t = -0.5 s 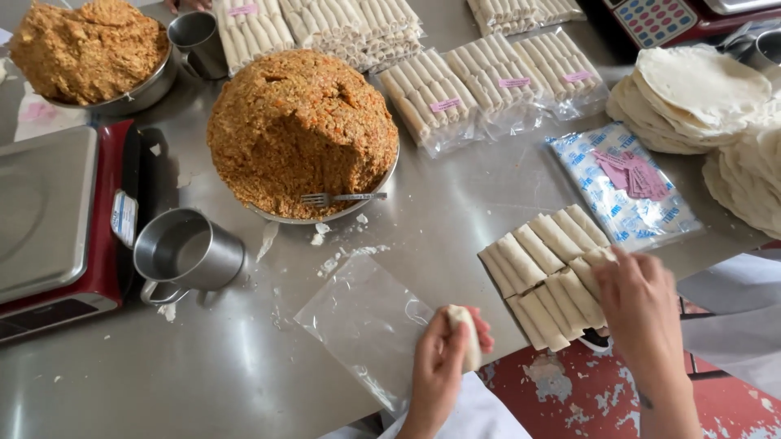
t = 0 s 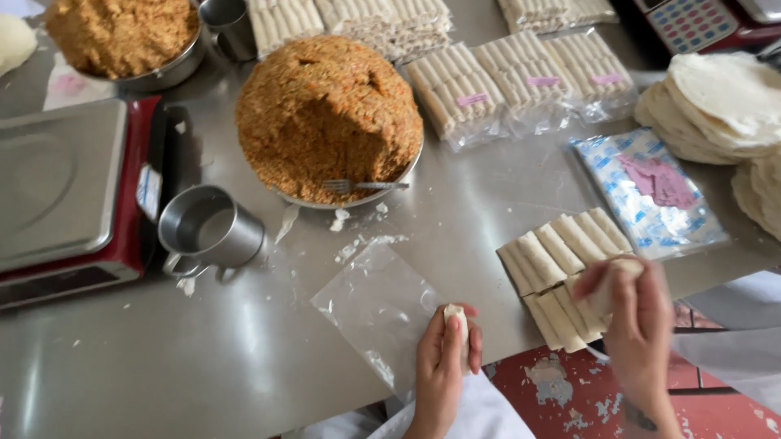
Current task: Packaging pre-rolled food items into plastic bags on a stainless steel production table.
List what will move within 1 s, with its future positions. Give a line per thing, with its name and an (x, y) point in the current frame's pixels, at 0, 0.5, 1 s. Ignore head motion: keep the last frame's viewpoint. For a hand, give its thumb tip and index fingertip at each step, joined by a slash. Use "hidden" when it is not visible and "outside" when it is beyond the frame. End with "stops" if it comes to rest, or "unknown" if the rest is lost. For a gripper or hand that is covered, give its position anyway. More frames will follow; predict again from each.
white spring roll: (458, 330) (405, 331) (447, 338)
white spring roll: (614, 283) (428, 332) (473, 342)
left hand: (455, 318)/(479, 322) (414, 328)/(426, 301) (467, 330)/(467, 314)
right hand: (613, 272)/(597, 277) (430, 349)/(422, 303) (609, 298)/(616, 286)

